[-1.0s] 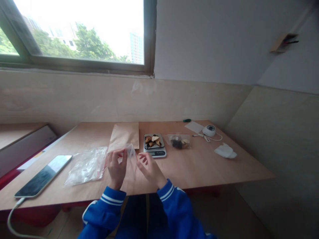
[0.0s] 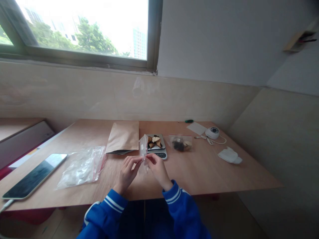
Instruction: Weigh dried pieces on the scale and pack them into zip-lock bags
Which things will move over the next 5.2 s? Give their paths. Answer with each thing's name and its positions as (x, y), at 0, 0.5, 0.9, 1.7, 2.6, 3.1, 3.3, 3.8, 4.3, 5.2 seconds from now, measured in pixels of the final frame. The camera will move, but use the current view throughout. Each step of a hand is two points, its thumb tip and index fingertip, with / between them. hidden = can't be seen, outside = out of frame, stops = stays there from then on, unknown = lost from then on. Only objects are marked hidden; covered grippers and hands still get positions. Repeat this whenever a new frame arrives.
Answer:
clear zip-lock bag: (144, 151) (140, 144) (139, 146) stops
pale dried slice: (156, 139) (156, 139) (156, 139) (156, 139) (156, 139) (155, 141) (154, 142) (144, 156) (144, 156) (139, 138)
left hand: (140, 162)/(141, 160) (133, 152)/(132, 152) stops
right hand: (144, 157)/(144, 158) (157, 146)/(161, 143) (162, 143)/(164, 145) (161, 147)/(164, 144) (156, 140)/(155, 136) (153, 146)/(152, 143) (155, 145)/(155, 145) (156, 138)/(156, 140) (151, 152)/(150, 148) (153, 137)/(152, 137)

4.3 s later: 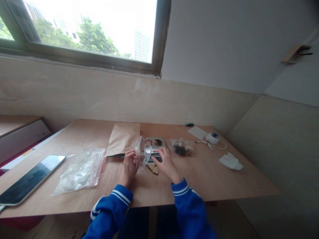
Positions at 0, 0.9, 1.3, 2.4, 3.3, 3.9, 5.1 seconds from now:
clear zip-lock bag: (143, 151) (142, 151) (141, 153) (141, 153) (143, 152) (149, 164) (152, 165)
bunch of dark and brown dried pieces: (158, 142) (152, 144) (150, 144) (142, 148) (142, 151) (145, 167) (149, 168)
pale dried slice: (155, 169) (150, 145) (140, 152) (139, 154) (142, 153) (153, 174) (156, 171)
right hand: (153, 157)/(152, 152) (156, 141)/(155, 141) (148, 146)/(149, 139) (145, 145)/(145, 144) (142, 159)/(146, 151) (161, 158)/(158, 155) (165, 158)/(163, 155)

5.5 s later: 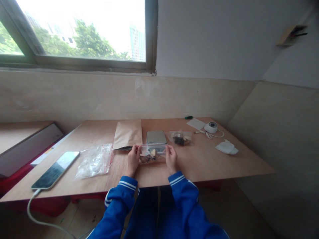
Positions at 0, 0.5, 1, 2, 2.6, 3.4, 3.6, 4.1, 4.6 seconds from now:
left hand: (140, 147)/(140, 151) (143, 149)/(143, 150) (142, 149)/(143, 149) (143, 149)/(142, 148) (144, 150)/(143, 149) (144, 149)/(144, 149) (143, 149)/(143, 149) (144, 150)/(143, 149) (146, 151)/(146, 151)
right hand: (167, 147)/(165, 146) (170, 146)/(167, 147) (169, 147)/(167, 147) (165, 147)/(164, 146) (163, 148)/(163, 147) (162, 149)/(161, 148) (163, 148)/(162, 148) (163, 149)/(163, 149) (160, 151)/(160, 150)

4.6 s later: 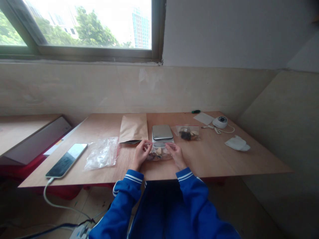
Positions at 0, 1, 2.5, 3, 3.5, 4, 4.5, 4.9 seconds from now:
clear zip-lock bag: (159, 152) (155, 153) (148, 154) (147, 155) (148, 157) (152, 156) stops
bunch of dark and brown dried pieces: (157, 155) (153, 157) (149, 156) (148, 157) (149, 158) (151, 158) stops
left hand: (152, 145)/(151, 145) (151, 147)/(152, 146) (149, 147)/(149, 148) (143, 145)/(146, 149) (143, 145)/(144, 151) (147, 146)/(147, 148) stops
right hand: (167, 146)/(166, 144) (155, 146)/(154, 147) (155, 145)/(151, 147) (148, 146)/(147, 148) (148, 148)/(150, 149) (154, 148)/(153, 149) (158, 148)/(156, 148) (161, 149)/(158, 149)

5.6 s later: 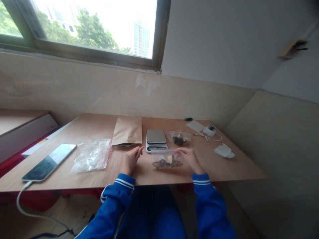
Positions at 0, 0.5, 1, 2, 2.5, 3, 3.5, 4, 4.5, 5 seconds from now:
clear zip-lock bag: (167, 160) (178, 151) (178, 139) stops
bunch of dark and brown dried pieces: (165, 163) (178, 155) (177, 141) stops
brown kraft paper pouch: (128, 131) (128, 131) (128, 131) (133, 138) (136, 140) (136, 139) (138, 140) (137, 137) (136, 135) (132, 138)
left hand: (142, 149)/(140, 156) (133, 145)/(137, 149) (130, 145)/(133, 144) (127, 135)/(127, 134) (134, 146)/(134, 145) (135, 145)/(135, 146) (141, 150)/(140, 150) (139, 140)/(139, 141) (134, 138)/(134, 136) (129, 147)/(129, 146)
right hand: (176, 150)/(173, 151) (178, 154)/(182, 144) (173, 147)/(177, 139) (131, 157)/(132, 152) unknown

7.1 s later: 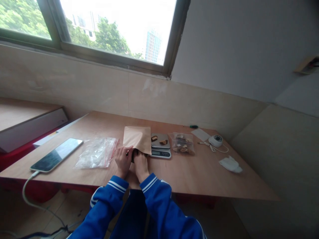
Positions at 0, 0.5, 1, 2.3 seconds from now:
right hand: (137, 156)/(135, 154) (139, 154)/(136, 153) (141, 158)/(137, 154) (159, 150)/(153, 146)

